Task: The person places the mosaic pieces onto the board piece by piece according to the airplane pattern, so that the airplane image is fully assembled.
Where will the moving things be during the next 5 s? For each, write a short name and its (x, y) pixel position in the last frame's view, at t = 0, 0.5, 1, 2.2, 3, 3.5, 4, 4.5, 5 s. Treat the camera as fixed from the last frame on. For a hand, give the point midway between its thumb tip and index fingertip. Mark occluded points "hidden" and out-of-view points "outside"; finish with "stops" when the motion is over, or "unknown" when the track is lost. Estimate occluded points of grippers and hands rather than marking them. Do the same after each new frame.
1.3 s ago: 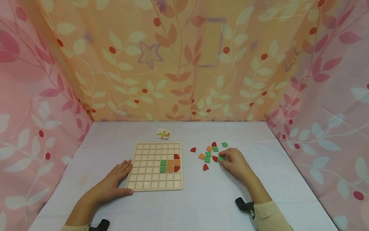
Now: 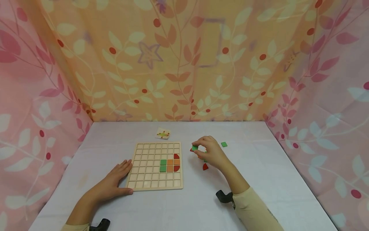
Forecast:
green square tile: (194, 148) (180, 150) (164, 155) (156, 162) stops
right hand: (193, 149) (177, 151) (161, 156) (153, 164) (156, 160) (173, 154) (192, 153) (204, 151) (206, 155)

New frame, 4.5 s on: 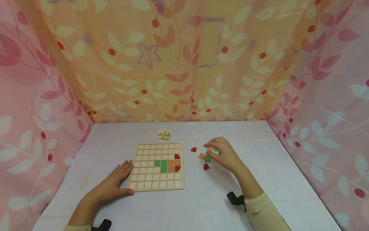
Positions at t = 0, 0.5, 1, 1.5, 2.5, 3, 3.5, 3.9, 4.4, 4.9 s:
green square tile: (208, 159) (208, 159) (207, 159) (207, 159) (207, 160) (208, 160) (209, 157) (205, 154) (192, 152) (176, 153)
right hand: (204, 151) (207, 155) (207, 158) (207, 160) (208, 162) (208, 162) (209, 158) (205, 157) (192, 153) (175, 155)

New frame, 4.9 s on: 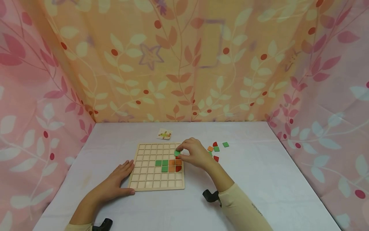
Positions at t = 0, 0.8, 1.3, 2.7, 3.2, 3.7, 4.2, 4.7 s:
green square tile: (178, 153) (158, 166) (157, 169) stops
right hand: (176, 155) (157, 167) (156, 170) (158, 167) (175, 156) (197, 152) (207, 151) (209, 151)

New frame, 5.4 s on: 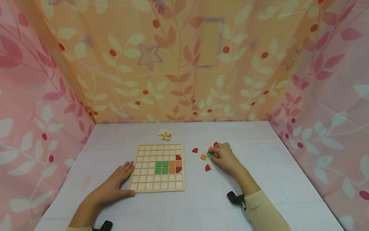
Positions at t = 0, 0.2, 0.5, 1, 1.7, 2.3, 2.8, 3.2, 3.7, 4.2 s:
green square tile: (209, 155) (209, 155) (209, 155) (210, 156) (206, 154) (191, 151) (171, 155) (160, 159) (153, 161) (151, 164)
right hand: (209, 156) (209, 157) (209, 157) (209, 158) (206, 155) (189, 153) (169, 157) (158, 160) (150, 163) (149, 166)

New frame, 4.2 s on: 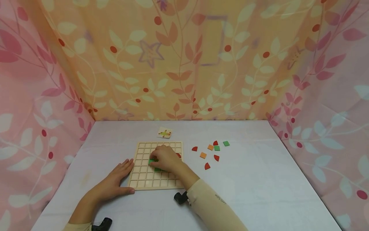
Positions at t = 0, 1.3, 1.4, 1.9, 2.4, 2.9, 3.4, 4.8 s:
right hand: (149, 164) (149, 164) (148, 164) (154, 155) (179, 145) (202, 143) (211, 142) (216, 150)

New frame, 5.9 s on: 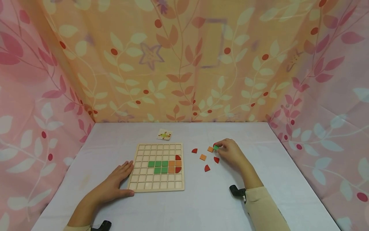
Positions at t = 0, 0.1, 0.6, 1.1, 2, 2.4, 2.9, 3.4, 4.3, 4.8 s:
green square tile: (216, 148) (215, 147) (207, 145) (189, 149) (158, 161) (152, 168) (150, 170) stops
right hand: (217, 149) (216, 148) (207, 147) (189, 150) (157, 162) (150, 168) (148, 172) (147, 172) (153, 166) (179, 150)

